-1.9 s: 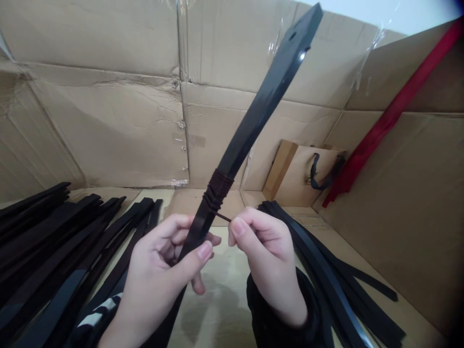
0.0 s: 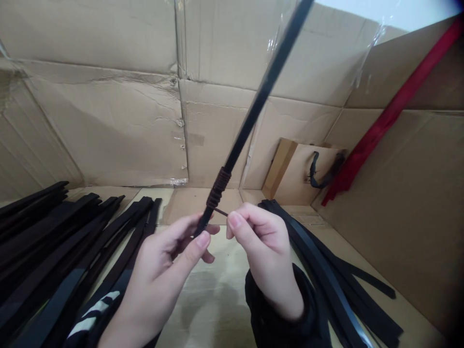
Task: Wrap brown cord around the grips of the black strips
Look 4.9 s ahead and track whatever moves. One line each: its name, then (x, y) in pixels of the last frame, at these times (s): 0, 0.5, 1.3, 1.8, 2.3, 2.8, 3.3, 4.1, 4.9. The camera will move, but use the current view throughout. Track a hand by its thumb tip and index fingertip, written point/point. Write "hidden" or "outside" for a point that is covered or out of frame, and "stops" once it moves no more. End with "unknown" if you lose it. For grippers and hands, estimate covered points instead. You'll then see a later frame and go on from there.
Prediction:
curved black strip: (210, 208) (184, 208) (187, 194) (156, 188) (158, 186) (174, 189) (181, 192) (174, 187) (176, 193)
brown cord: (218, 189) (188, 187) (195, 180) (159, 173) (161, 172) (176, 175) (189, 177) (180, 172) (183, 177)
left hand: (213, 232)/(216, 231) (209, 234)/(197, 226) (182, 204)/(194, 222) (176, 203)/(171, 210) (174, 205)/(159, 203) (174, 199)/(182, 208) (177, 207)/(185, 213) (184, 208)/(168, 205) (189, 210)/(191, 199)

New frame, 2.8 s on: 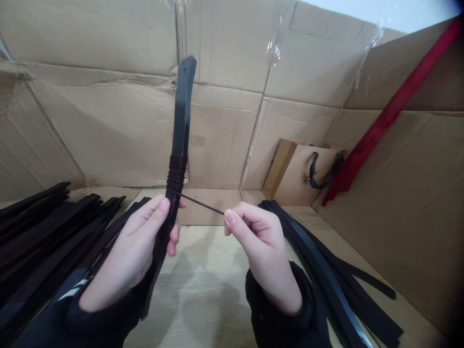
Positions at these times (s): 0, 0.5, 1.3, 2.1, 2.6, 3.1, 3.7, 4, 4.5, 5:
curved black strip: (175, 189) (181, 192) (175, 187) (177, 193) (182, 200) (178, 192) (173, 190) (169, 191) (190, 201) (194, 202)
brown cord: (177, 175) (190, 177) (181, 172) (183, 177) (190, 187) (184, 180) (178, 180) (171, 183) (197, 193) (201, 194)
left hand: (174, 199)/(183, 208) (178, 206)/(185, 213) (184, 208)/(169, 205) (189, 210)/(191, 198) (201, 224)/(184, 211) (192, 221)/(178, 225) (182, 201)/(171, 227) (161, 195)/(178, 212) (191, 212)/(190, 215) (184, 210)/(190, 216)
right hand: (224, 212)/(231, 242) (225, 211)/(232, 241) (224, 214)/(231, 245) (219, 216)/(227, 243) (222, 215)/(229, 246) (218, 219)/(225, 246) (218, 216)/(231, 242) (205, 231)/(224, 254) (185, 237)/(181, 207) (188, 217)/(187, 228)

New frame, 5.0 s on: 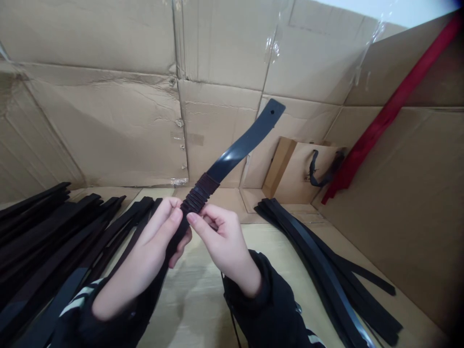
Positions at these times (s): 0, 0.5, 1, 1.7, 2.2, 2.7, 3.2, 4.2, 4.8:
curved black strip: (194, 201) (226, 189) (230, 191) (248, 201) (239, 189) (246, 191) (252, 191) (244, 186) (246, 186)
brown cord: (200, 193) (236, 184) (236, 183) (261, 196) (247, 179) (256, 182) (259, 181) (250, 173) (255, 174)
left hand: (184, 209)/(190, 215) (198, 218)/(198, 205) (215, 233)/(203, 217) (211, 227)/(208, 215) (216, 225)/(207, 223) (216, 225)/(210, 227) (233, 241)/(219, 248) (224, 226)/(220, 255) (212, 220)/(222, 259)
right hand: (187, 216)/(186, 227) (213, 197)/(213, 197) (217, 200)/(214, 192) (225, 198)/(224, 188) (225, 194)/(221, 191) (233, 193)/(225, 190) (229, 198)/(233, 198) (231, 195)/(226, 192) (233, 200)/(224, 200)

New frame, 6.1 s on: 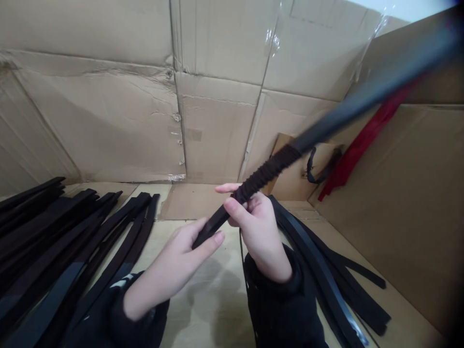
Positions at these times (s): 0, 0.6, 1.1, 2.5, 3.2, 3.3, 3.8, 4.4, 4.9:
curved black strip: (250, 187) (240, 180) (248, 178) (277, 189) (298, 197) (297, 197) (273, 198) (253, 184) (255, 194)
brown cord: (267, 172) (250, 164) (260, 157) (289, 172) (314, 184) (311, 185) (296, 192) (263, 170) (274, 183)
left hand: (227, 232)/(216, 244) (206, 214)/(206, 261) (213, 223)/(210, 264) (224, 243)/(229, 291) (222, 260)/(214, 303) (216, 278)/(212, 304) (199, 218)/(189, 248) (217, 240)/(215, 249) (222, 236)/(223, 236)
right hand: (219, 199)/(219, 195) (215, 200)/(218, 203) (220, 206)/(216, 201) (281, 194)/(256, 194) (314, 210)/(277, 194) (315, 214)/(267, 197) (261, 201)/(245, 178) (246, 191)/(239, 186) (238, 188)/(237, 194)

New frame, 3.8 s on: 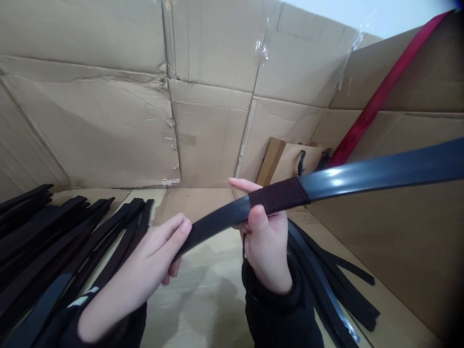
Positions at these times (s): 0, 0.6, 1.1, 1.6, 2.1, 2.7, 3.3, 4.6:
curved black strip: (261, 201) (243, 189) (245, 197) (241, 188) (237, 187) (234, 182) (243, 192) (240, 188)
brown cord: (280, 196) (251, 175) (262, 188) (247, 174) (251, 176) (240, 164) (262, 178) (256, 171)
left hand: (191, 223)/(181, 254) (209, 244)/(208, 253) (214, 240)/(216, 240) (215, 237)/(224, 236) (201, 228)/(219, 235) (212, 232)/(211, 251) (211, 231)/(193, 247) (203, 228)/(215, 246)
right hand: (248, 205)/(234, 184) (235, 195)/(229, 191) (228, 193)/(228, 198) (228, 192)/(228, 202) (229, 190)/(230, 203) (225, 192)/(224, 200) (218, 196)/(221, 199) (216, 201)/(214, 202)

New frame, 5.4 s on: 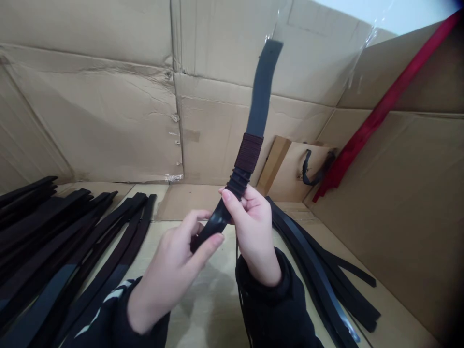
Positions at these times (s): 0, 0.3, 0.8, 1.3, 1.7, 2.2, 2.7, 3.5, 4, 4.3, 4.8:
curved black strip: (240, 178) (233, 179) (238, 182) (235, 177) (241, 176) (231, 172) (230, 170) (231, 177) (222, 170) (220, 172) (214, 173)
brown cord: (246, 159) (244, 158) (259, 169) (247, 154) (261, 152) (246, 152) (237, 149) (246, 162) (232, 150) (229, 148) (220, 153)
left hand: (219, 231)/(216, 224) (214, 229)/(208, 244) (202, 217)/(196, 241) (216, 229)/(204, 223) (207, 226)/(203, 221) (222, 237)/(203, 218) (207, 224)/(207, 244) (202, 213)/(215, 222) (199, 210)/(207, 238) (195, 214)/(207, 252) (202, 205)/(203, 231)
right hand: (222, 189)/(221, 195) (216, 198)/(211, 190) (213, 197)/(217, 202) (214, 197)/(225, 206) (220, 194)/(223, 192) (215, 196)/(224, 192) (218, 195)/(224, 185) (234, 192)/(241, 192) (223, 197)/(235, 200) (213, 205)/(222, 199) (209, 199)/(216, 195)

